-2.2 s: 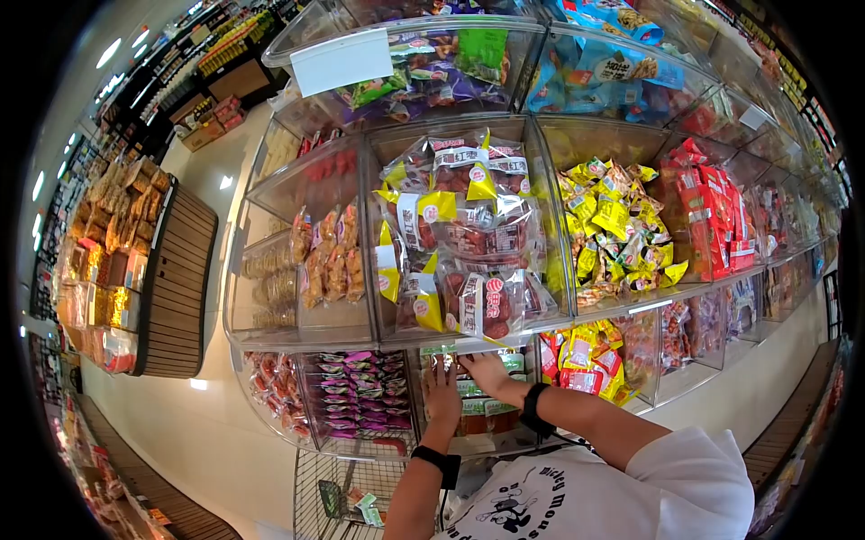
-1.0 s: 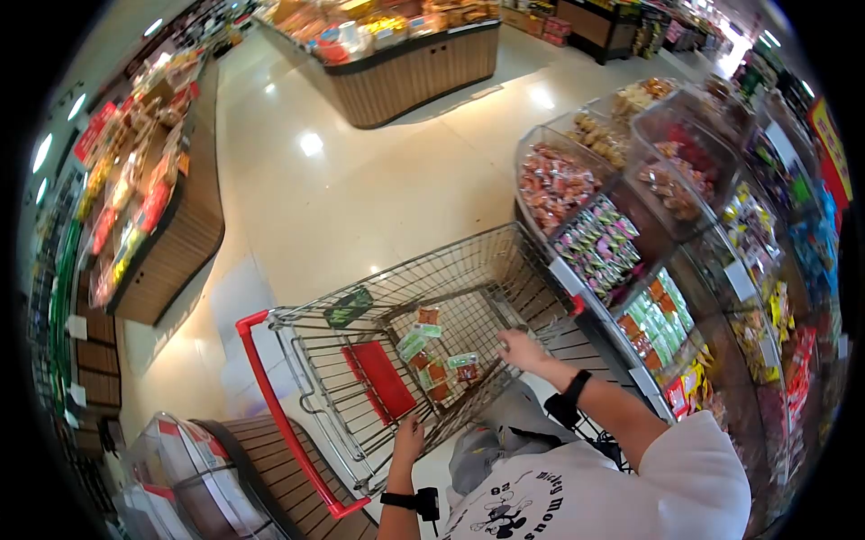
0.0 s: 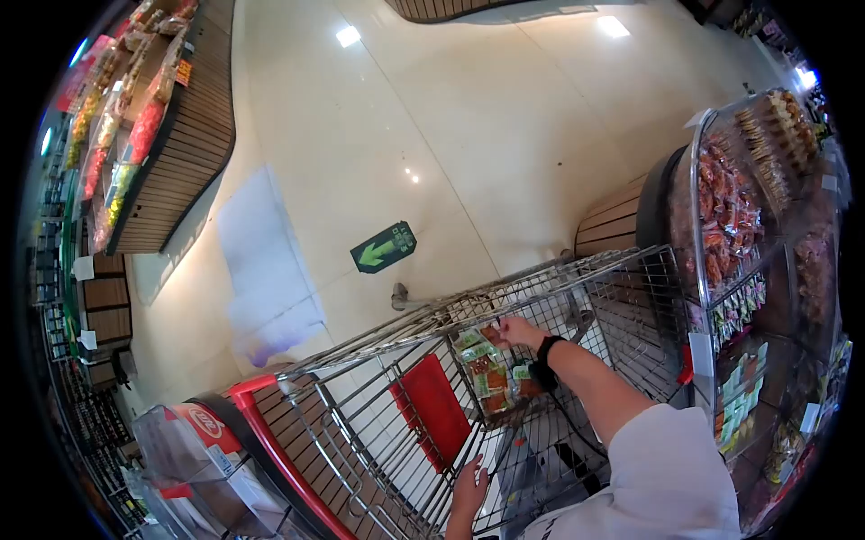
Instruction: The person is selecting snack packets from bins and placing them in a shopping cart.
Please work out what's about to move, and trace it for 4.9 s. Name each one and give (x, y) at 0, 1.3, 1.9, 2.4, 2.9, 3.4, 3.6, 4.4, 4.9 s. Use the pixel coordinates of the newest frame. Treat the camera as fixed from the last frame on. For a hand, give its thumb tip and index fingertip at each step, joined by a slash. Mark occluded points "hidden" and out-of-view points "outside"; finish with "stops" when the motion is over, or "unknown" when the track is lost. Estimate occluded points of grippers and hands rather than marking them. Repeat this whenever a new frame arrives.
green and white dried tofu packet: (495, 335) hidden outside (764, 412) (759, 409) (751, 402) stops

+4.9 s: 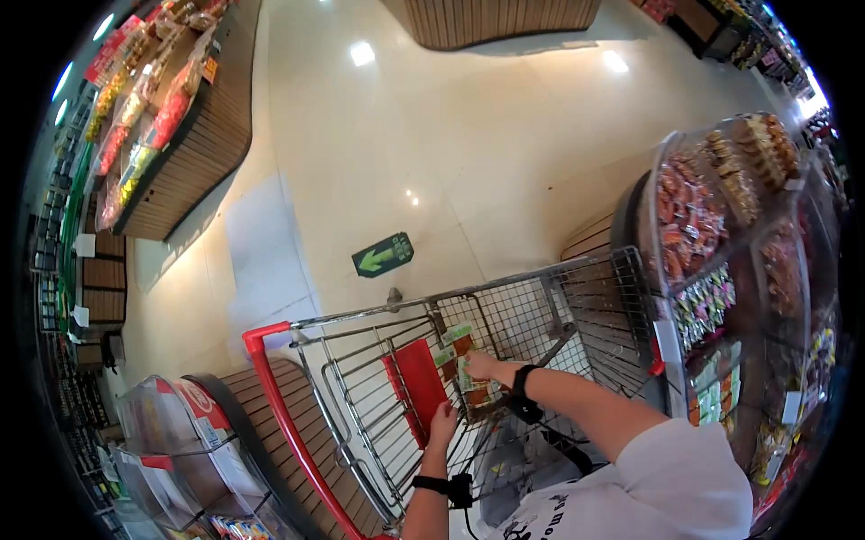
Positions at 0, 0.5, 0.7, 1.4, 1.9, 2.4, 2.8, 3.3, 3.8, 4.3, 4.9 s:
green and white dried tofu packet: (449, 362) (448, 359) (463, 360) outside outside (652, 521) (732, 401) (718, 377) stops
left hand: (454, 407)/(450, 402) (460, 410)/(454, 402) (454, 398)/(437, 387) outside outside (659, 517)/(661, 525) (722, 427)/(726, 415) (711, 394)/(728, 381) (713, 399)/(727, 380) (718, 417)/(731, 401) (538, 473)/(538, 459)
right hand: (465, 369)/(469, 359) (448, 350)/(449, 350) (460, 351)/(461, 347) outside outside (659, 535)/(655, 525) (731, 413)/(727, 415) (719, 384)/(713, 388) (719, 390)/(716, 394) (716, 392)/(711, 400) (704, 420)/(704, 419)

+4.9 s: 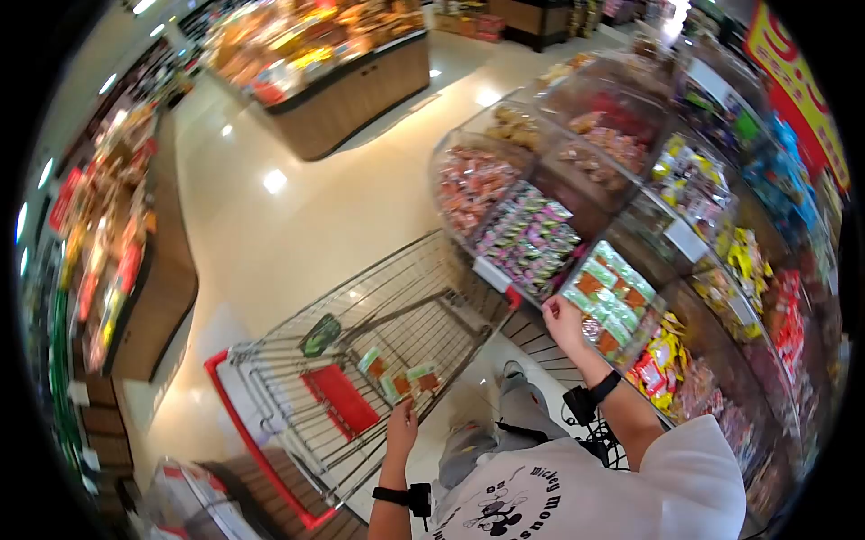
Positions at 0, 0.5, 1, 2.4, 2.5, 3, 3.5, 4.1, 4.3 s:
green and white dried tofu packet: (424, 378) (424, 378) (421, 378) (374, 500) (386, 501) (537, 395) (609, 308) (609, 294) (609, 294)
left hand: (414, 413)/(410, 401) (372, 415)/(371, 413) (363, 407)/(363, 404) (370, 521)/(351, 503) (382, 527)/(363, 509) (518, 432)/(509, 385) (603, 312)/(602, 307) (603, 299)/(609, 277) (601, 300)/(607, 277)
right hand: (545, 307)/(549, 306) (403, 356)/(406, 354) (412, 361)/(410, 358) (390, 519)/(377, 507) (410, 519)/(391, 504) (543, 423)/(550, 415) (630, 322)/(647, 312) (613, 304)/(619, 310) (615, 301)/(623, 308)

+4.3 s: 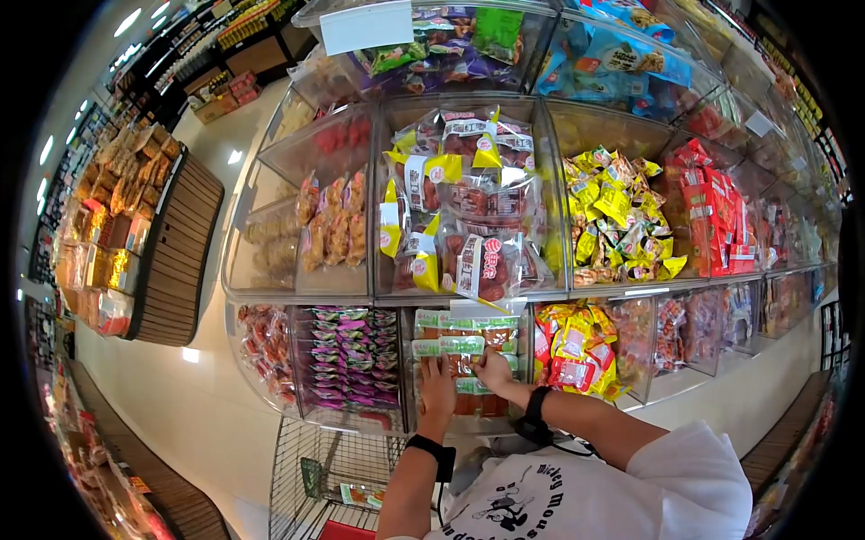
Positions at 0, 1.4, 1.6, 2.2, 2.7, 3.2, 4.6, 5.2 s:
green and white dried tofu packet: (352, 495) (352, 495) (352, 495) (356, 499) outside outside (496, 356) (495, 352)
left hand: (453, 379)/(443, 354) outside outside outside outside outside (503, 382)/(504, 372) (476, 377)/(476, 359)
right hand: (471, 365)/(485, 362) (345, 532)/(342, 526) (344, 509)/(331, 499) (343, 499)/(341, 499) outside outside (501, 383)/(490, 368) (493, 369)/(482, 354)

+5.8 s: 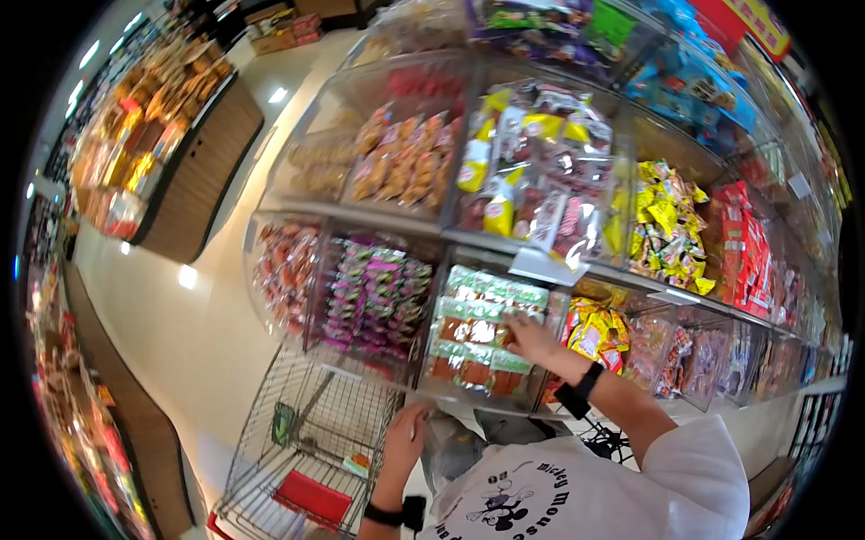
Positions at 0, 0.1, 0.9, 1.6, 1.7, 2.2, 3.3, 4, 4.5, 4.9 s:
green and white dried tofu packet: (357, 464) (357, 464) (357, 464) (355, 463) (359, 462) (306, 458) (523, 435) (462, 361) (455, 355) (453, 357)
left hand: (423, 422)/(425, 408) (395, 495)/(395, 486) (238, 529)/(245, 514) (340, 465)/(343, 464) (348, 465)/(351, 465) (301, 459)/(308, 456) (514, 464)/(499, 439) (455, 374)/(452, 350) (458, 382)/(464, 357) (448, 391)/(452, 371)
right hand: (514, 346)/(507, 316) (511, 351)/(507, 323) (309, 474)/(290, 460) (351, 458)/(356, 451) (354, 456)/(359, 451) (306, 470)/(300, 466) (540, 446)/(537, 440) (471, 370)/(470, 369) (466, 365)/(464, 372) (466, 360)/(476, 362)

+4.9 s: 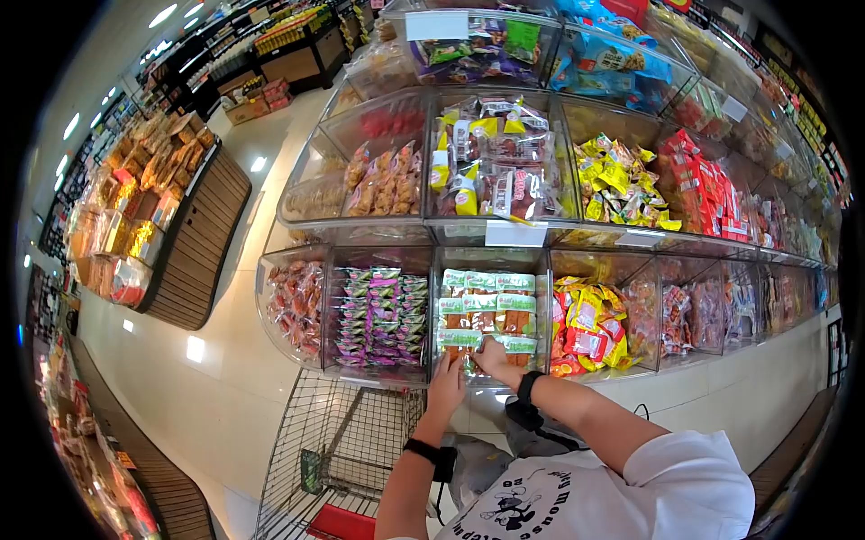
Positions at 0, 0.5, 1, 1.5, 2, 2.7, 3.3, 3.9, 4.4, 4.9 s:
green and white dried tofu packet: (459, 348) hidden hidden hidden hidden hidden hidden (463, 320) stops
green and white dried tofu packet: hidden (375, 493) (391, 492) (389, 495) (303, 471) (622, 452) (593, 462) (484, 346) stops
left hand: (460, 377)/(459, 357) (356, 490)/(356, 486) (402, 495)/(402, 496) (404, 495)/(399, 496) (315, 490)/(313, 485) (595, 457)/(588, 428) (563, 476)/(552, 434) (477, 366)/(482, 365) (471, 363)/(477, 342) (466, 368)/(473, 349)
right hand: (472, 351)/(482, 351) (359, 444)/(360, 436) (377, 482)/(375, 479) (378, 490)/(376, 488) (298, 457)/(297, 457) (634, 488)/(633, 482) (625, 446)/(616, 432) (502, 346)/(502, 346) (507, 339)/(510, 339) (500, 348)/(517, 332)

